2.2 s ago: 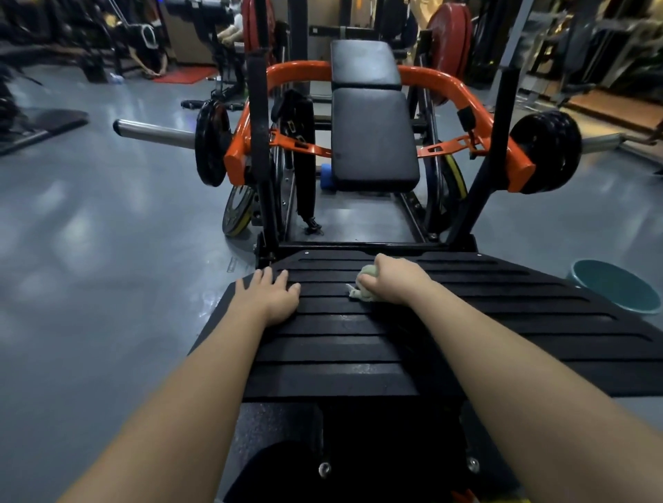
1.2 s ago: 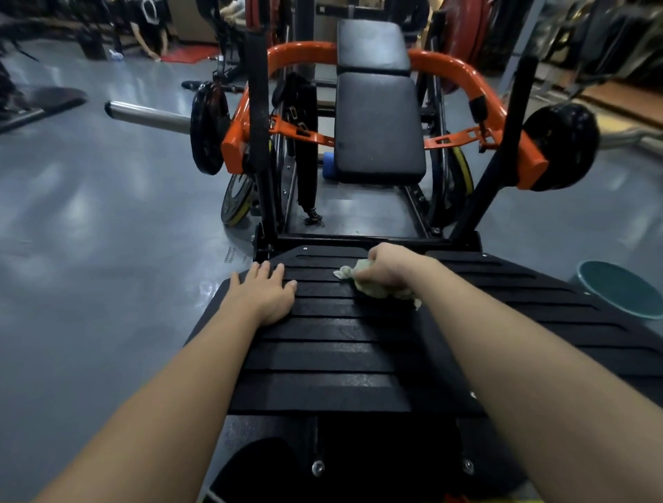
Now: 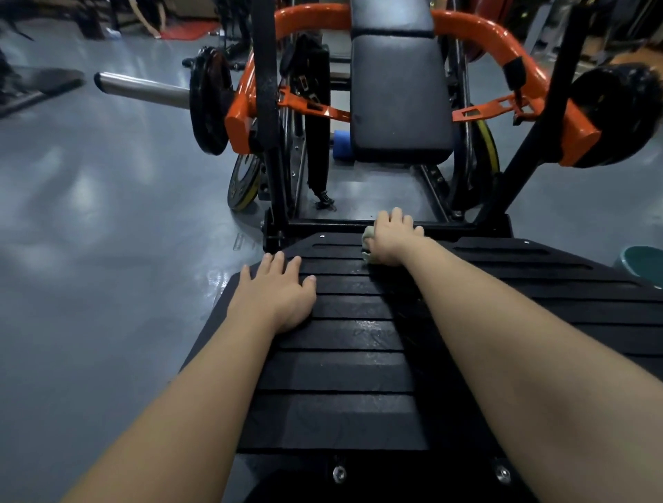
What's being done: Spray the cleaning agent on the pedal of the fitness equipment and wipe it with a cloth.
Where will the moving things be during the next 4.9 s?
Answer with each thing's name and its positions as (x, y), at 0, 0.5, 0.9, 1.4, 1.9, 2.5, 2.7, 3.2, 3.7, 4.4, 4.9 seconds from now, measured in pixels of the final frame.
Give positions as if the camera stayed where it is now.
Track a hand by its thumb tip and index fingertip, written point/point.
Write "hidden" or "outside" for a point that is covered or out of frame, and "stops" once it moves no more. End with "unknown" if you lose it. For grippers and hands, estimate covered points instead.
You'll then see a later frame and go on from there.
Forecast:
light green cloth: (370, 245) (379, 258) (436, 358) (433, 357) (394, 259) (380, 257) (385, 268) (367, 328) (342, 254) (338, 251) (303, 321)
left hand: (309, 273)/(297, 252) (309, 272)/(296, 251) (308, 275)/(295, 254) (259, 279)/(227, 275) (251, 280)/(222, 283) (255, 278)/(224, 284) (255, 278)/(221, 282) (253, 279)/(220, 282) (252, 277)/(221, 280) (251, 274)/(221, 285) (245, 277)/(217, 285)
right hand: (367, 239)/(382, 226) (373, 251)/(387, 251) (405, 359)/(438, 356) (362, 334)/(390, 323) (339, 242)/(355, 235) (349, 245)/(360, 253) (339, 275)/(356, 269) (309, 323)/(337, 307) (326, 232)/(340, 220) (328, 237)/(346, 233) (289, 321)/(309, 295)

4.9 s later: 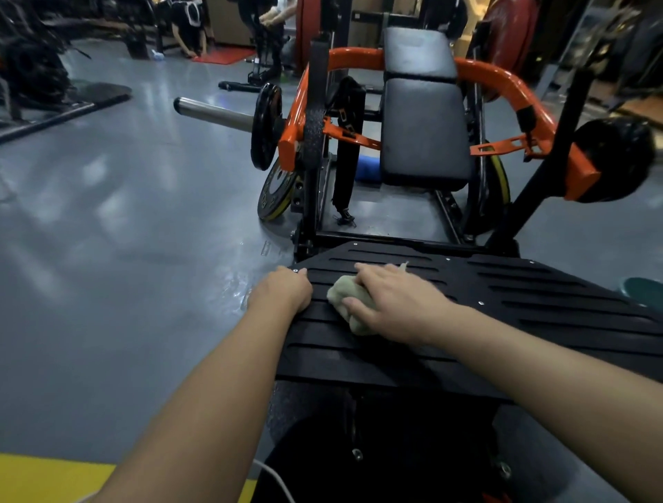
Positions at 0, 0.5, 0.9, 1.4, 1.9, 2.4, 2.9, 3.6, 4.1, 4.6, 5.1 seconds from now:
light green cloth: (352, 301) (354, 246) (353, 236) (383, 272) (425, 324) (396, 272) (346, 273) (370, 330) (367, 294) (289, 262) (332, 319)
left hand: (298, 269)/(272, 275) (296, 269)/(272, 274) (295, 269)/(275, 276) (294, 269)/(273, 277) (292, 271)/(270, 278) (288, 272)/(273, 278) (287, 275)/(278, 282) (291, 278)/(290, 289) (265, 281)/(282, 309) (269, 257)/(288, 294) (246, 252)/(266, 274)
right hand: (345, 298)/(355, 283) (352, 254)/(366, 234) (348, 241)/(357, 239) (384, 292)/(391, 294) (387, 318)/(412, 316) (354, 243)/(365, 248) (336, 246)/(345, 259) (326, 328)/(357, 346) (295, 273)/(306, 273) (298, 250)/(305, 249) (282, 334)/(302, 331)

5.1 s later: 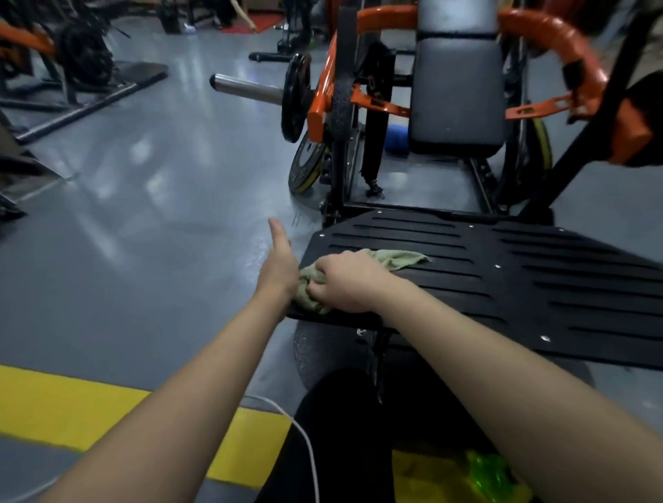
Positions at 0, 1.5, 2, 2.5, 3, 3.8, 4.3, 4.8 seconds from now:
light green cloth: (350, 274) (589, 293) outside outside outside (599, 283) outside (620, 274)
left hand: (276, 215)/(294, 237) (520, 239)/(502, 228) (529, 279)/(510, 262) (511, 278)/(511, 266) (501, 277)/(503, 264) (479, 257)/(471, 253) (472, 262)/(470, 257) (476, 258)/(471, 254)
right hand: (307, 285)/(324, 283) (537, 294)/(547, 300) outside (613, 300)/(625, 303) outside (599, 278)/(607, 282) outside (627, 292)/(648, 276)

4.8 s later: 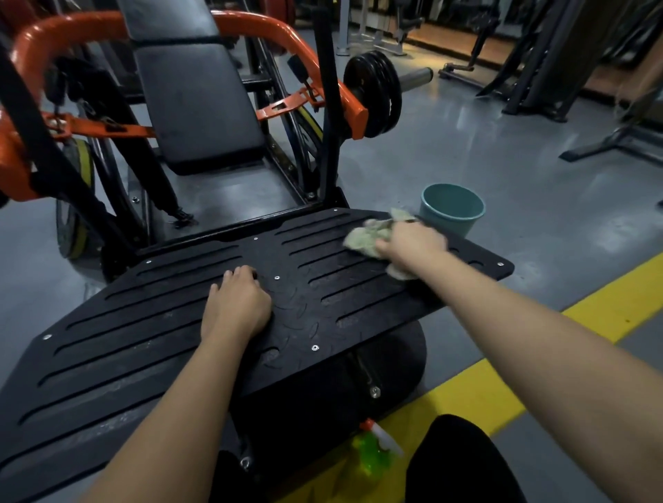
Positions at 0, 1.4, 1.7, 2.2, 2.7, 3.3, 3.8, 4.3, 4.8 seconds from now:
light green cloth: (375, 240) (359, 243) (269, 258) (389, 230) (292, 249) (363, 223) (307, 223) (302, 210) (347, 200)
right hand: (383, 254)/(394, 232) (337, 235)/(353, 229) (265, 252)/(277, 247) (375, 230)/(387, 224) (294, 247)/(309, 240) (363, 231)/(373, 235) (305, 223)/(315, 222) (261, 231)/(266, 233) (360, 203)/(364, 202)

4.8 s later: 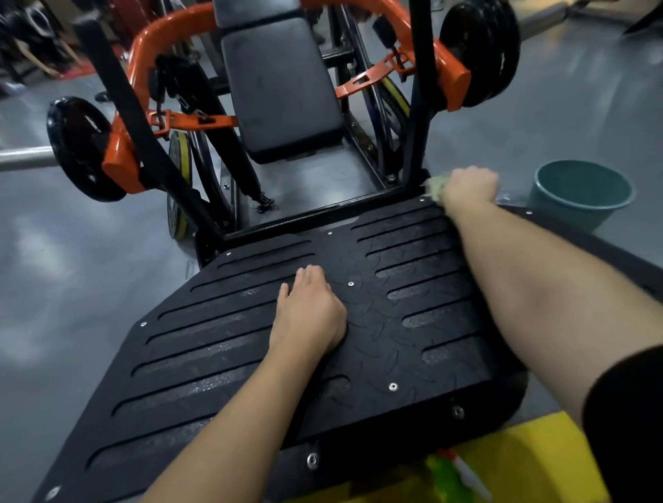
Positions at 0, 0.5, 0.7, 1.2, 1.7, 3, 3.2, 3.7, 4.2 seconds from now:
light green cloth: (437, 189) (365, 247) (361, 297) (326, 282) (308, 236) (192, 403) (115, 394) (355, 302) (135, 353)
left hand: (320, 284)/(321, 278) (319, 297)/(318, 284) (307, 294)/(310, 274) (190, 324)/(173, 318) (189, 319)/(172, 304) (61, 385)/(98, 379) outside/(60, 394) (86, 382)/(106, 374) outside/(107, 381)
right hand: (454, 193)/(460, 191) (361, 270)/(386, 267) (363, 315)/(396, 311) (331, 287)/(351, 283) (312, 238)/(315, 234) (125, 420)/(162, 398) (22, 453)/(58, 421) (357, 311)/(384, 299) (90, 397)/(131, 361)

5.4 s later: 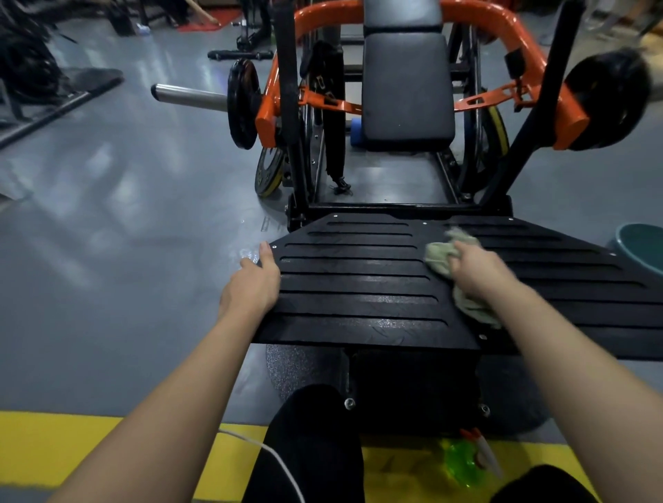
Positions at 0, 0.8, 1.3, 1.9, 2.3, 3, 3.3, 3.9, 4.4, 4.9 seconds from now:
light green cloth: (452, 261) (384, 250) (306, 239) (448, 247) (291, 242) (327, 234) (325, 243) (308, 222) (418, 218) (305, 256)
left hand: (263, 245)/(246, 266) (255, 241)/(249, 263) (260, 245)/(247, 260) (263, 268)/(247, 272) stops
right hand: (451, 258)/(452, 251) (389, 249)/(385, 242) (288, 258)/(284, 249) (450, 252)/(453, 246) (297, 257)/(281, 247) (321, 249)/(321, 243) (338, 250)/(326, 240) (308, 222)/(317, 217) (429, 236)/(433, 224) (317, 270)/(302, 260)

